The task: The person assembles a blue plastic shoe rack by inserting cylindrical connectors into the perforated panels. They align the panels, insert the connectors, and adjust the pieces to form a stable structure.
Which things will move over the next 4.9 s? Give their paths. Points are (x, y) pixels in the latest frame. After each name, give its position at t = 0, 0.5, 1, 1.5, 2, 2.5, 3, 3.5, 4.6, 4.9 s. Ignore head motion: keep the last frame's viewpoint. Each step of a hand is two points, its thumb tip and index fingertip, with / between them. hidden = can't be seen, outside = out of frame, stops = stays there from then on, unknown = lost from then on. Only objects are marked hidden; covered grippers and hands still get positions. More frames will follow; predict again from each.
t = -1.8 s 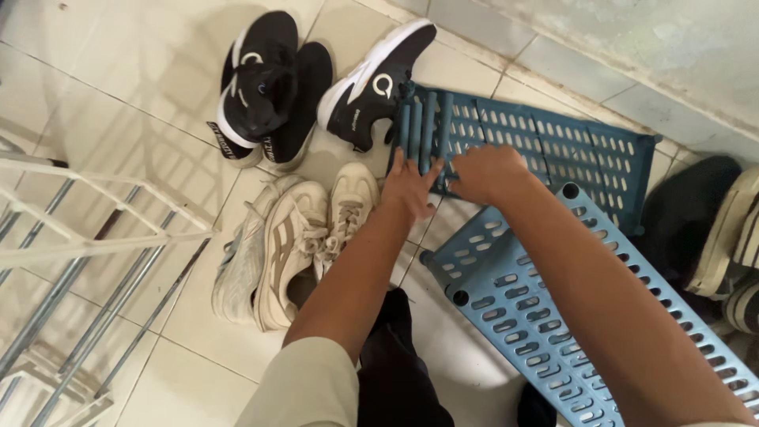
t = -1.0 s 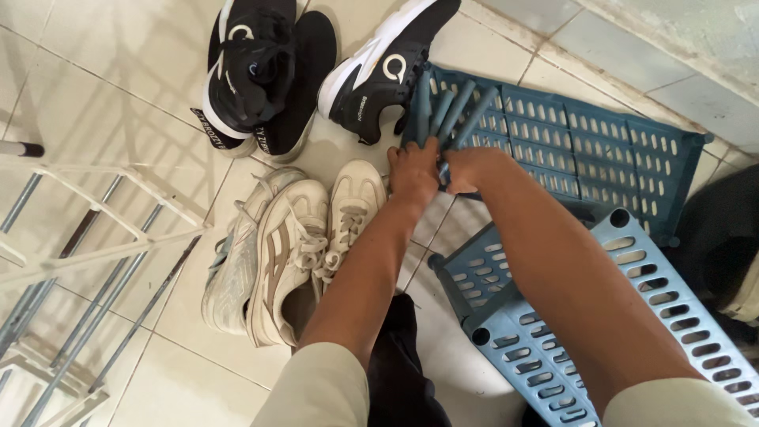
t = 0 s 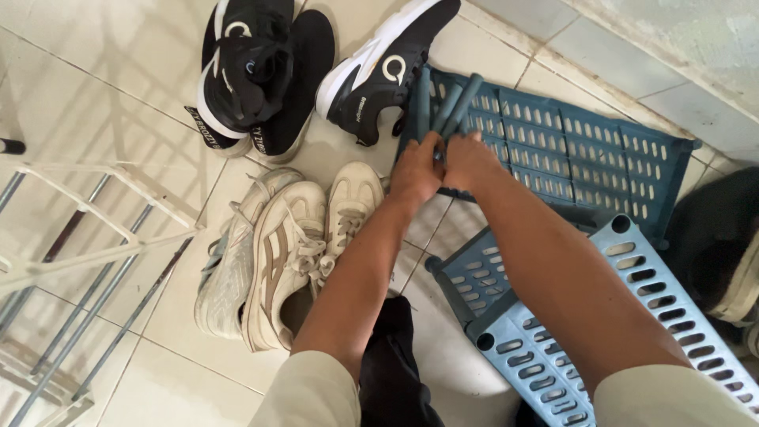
blue plastic tube: (532, 189) (619, 290) outside outside outside outside outside outside outside outside
blue plastic tube: (460, 108) (485, 122) outside outside outside outside outside outside stops
blue plastic tube: (445, 111) (465, 125) outside outside outside outside outside stops
blue plastic tube: (423, 106) (426, 107) outside outside outside outside outside stops
left hand: (437, 165)/(438, 148) (448, 177)/(449, 154) (594, 379)/(626, 376) (609, 422)/(641, 412) (623, 400)/(659, 380) outside outside outside outside outside
right hand: (446, 179)/(458, 149) (504, 149)/(508, 134) outside outside outside outside outside outside outside outside

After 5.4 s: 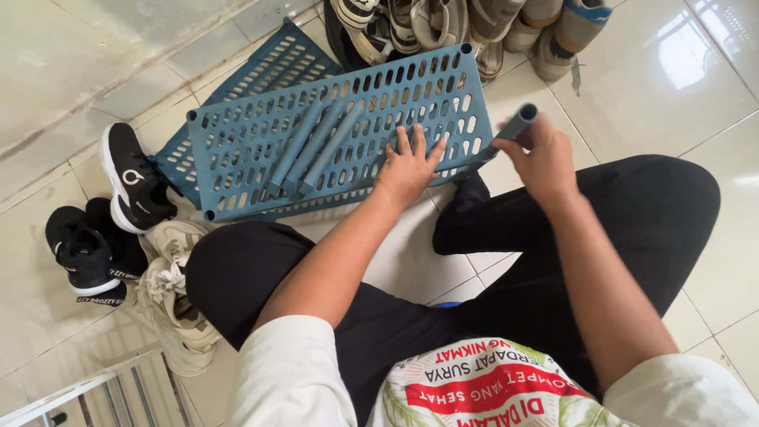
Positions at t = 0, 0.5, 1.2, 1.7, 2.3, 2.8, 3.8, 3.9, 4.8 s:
blue plastic tube: (332, 147) (332, 147) (373, 112) (484, 11) outside (480, 18) (460, 38) (458, 41) (468, 35)
left hand: (437, 176)/(443, 139) (423, 152)/(412, 124) (361, 147)/(347, 136) (324, 143)/(301, 112) (372, 130)/(363, 106) (403, 131)/(394, 96) (427, 119)/(400, 73) stops
right hand: (495, 143)/(521, 129) (486, 172)/(514, 163) (358, 131)/(367, 126) (463, 26)/(471, 18) (495, 19)/outside (472, 35)/(489, 13) (457, 56)/(455, 36) (457, 56)/(456, 38) (463, 49)/(461, 29)

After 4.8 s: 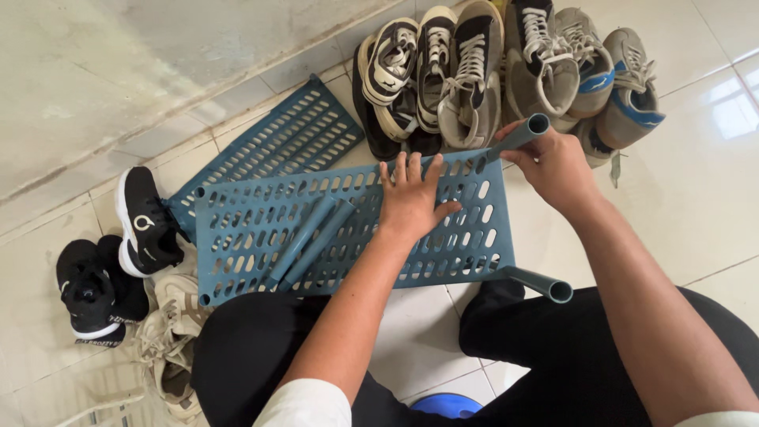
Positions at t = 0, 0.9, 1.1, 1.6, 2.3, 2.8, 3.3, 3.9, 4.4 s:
blue plastic tube: (512, 141) (509, 135) (506, 136) (508, 137) (523, 122) (541, 112) stops
blue plastic tube: (317, 246) (317, 246) (317, 246) (317, 246) (317, 246) (321, 232) (326, 217) (171, 232) (116, 297)
left hand: (459, 207)/(436, 157) (455, 208)/(435, 155) (456, 208)/(434, 155) (456, 206)/(435, 155) (433, 192)/(435, 170) (327, 235)/(327, 215) (345, 217)/(320, 188) (204, 217)/(170, 203) (149, 273)/(101, 258)
right hand: (504, 154)/(505, 133) (493, 155)/(501, 137) (490, 151)/(505, 135) (497, 149)/(498, 120) (496, 164)/(522, 116) (464, 192)/(488, 168) (376, 263)/(379, 197) (292, 274)/(268, 254) (306, 251)/(286, 234)

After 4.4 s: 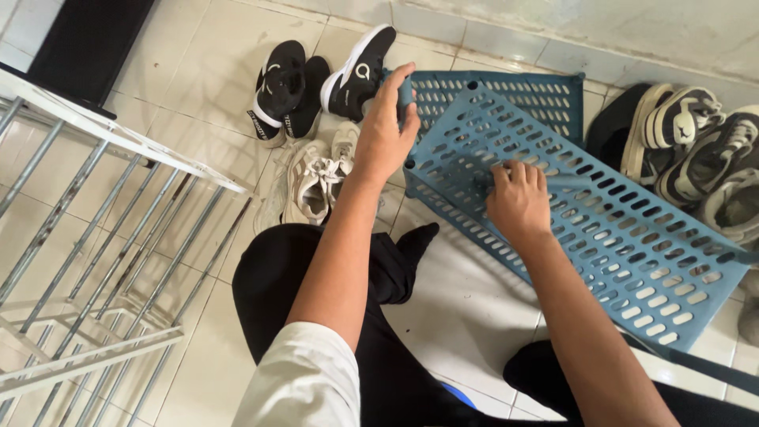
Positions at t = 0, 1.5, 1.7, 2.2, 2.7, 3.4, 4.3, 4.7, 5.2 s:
blue plastic tube: (404, 104) (418, 138) (422, 140) (412, 158) (414, 139) (421, 146) (419, 142) stops
blue plastic tube: (557, 181) (531, 180) stops
left hand: (413, 106)/(409, 65) (402, 183)/(409, 161) (409, 176)/(414, 160) (410, 192)/(411, 154) (402, 181)/(410, 148) (413, 184)/(414, 163) (412, 180)/(414, 152) stops
right hand: (495, 192)/(495, 167) (411, 161)/(424, 146) (413, 163)/(420, 143) (405, 175)/(412, 156) (398, 160)/(415, 144) (421, 165)/(418, 150) (412, 152)/(419, 136) (401, 143)/(418, 130) (413, 155)/(419, 137)

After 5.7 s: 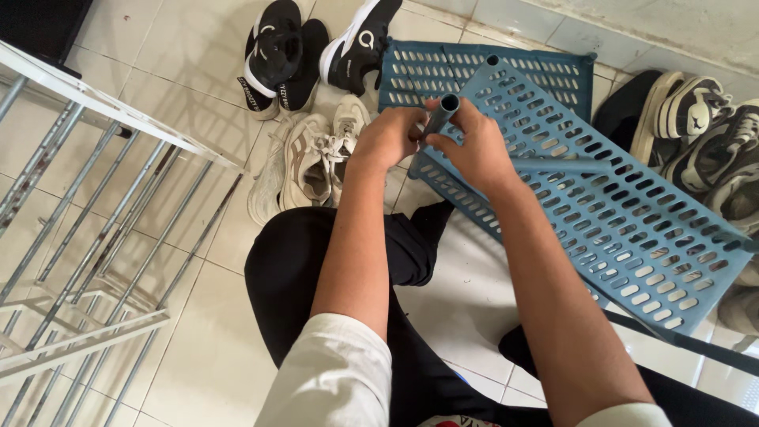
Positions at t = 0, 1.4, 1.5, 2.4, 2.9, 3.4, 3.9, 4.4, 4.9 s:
blue plastic tube: (555, 166) (591, 195) (591, 201) (535, 107) (477, 101) (522, 38) (498, 55) (503, 35) (508, 38)
left hand: (415, 145)/(426, 121) (396, 152)/(418, 131) (387, 128)/(412, 111) (467, 92)/(470, 56) (467, 87)/(474, 36) (471, 95)/(473, 67) (471, 82)/(484, 40) (472, 90)/(483, 36) (470, 78)/(484, 37)
right hand: (430, 140)/(433, 104) (524, 187)/(530, 169) (524, 186)/(530, 167) (512, 83)/(510, 59) (489, 95)/(489, 66) (499, 60)/(503, 60) (483, 78)/(499, 71) (496, 54)/(501, 28) (492, 48)/(513, 36)

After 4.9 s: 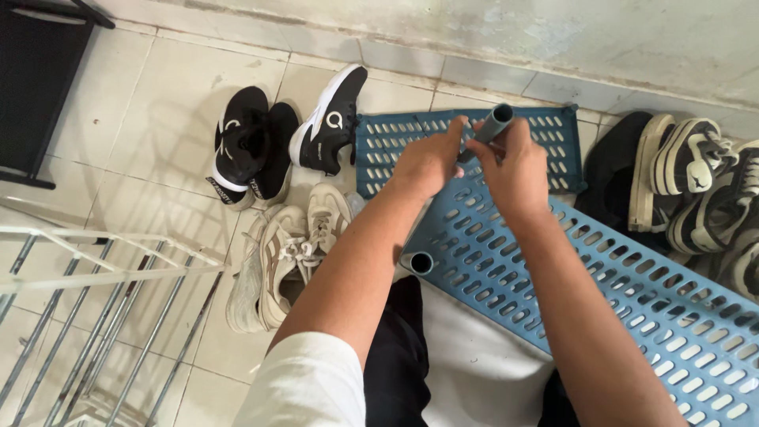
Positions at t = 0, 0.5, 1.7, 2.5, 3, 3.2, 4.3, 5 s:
blue plastic tube: (486, 133) (485, 135) (481, 135) (421, 156) (437, 155) stops
dark blue perforated panel: (468, 153) (468, 153) (468, 153) (468, 153) (467, 131) (477, 117) outside outside
left hand: (450, 163)/(460, 118) (455, 170)/(462, 124) (453, 176)/(457, 153) (432, 192)/(430, 173) (388, 161)/(389, 142) (389, 166)/(386, 137) (416, 116)/(347, 51) (485, 131)/(413, 58)
right hand: (470, 142)/(491, 127) (472, 139)/(488, 121) (464, 144)/(486, 131) (499, 186)/(497, 183) (497, 187)/(492, 181) (508, 171)/(505, 162) outside outside

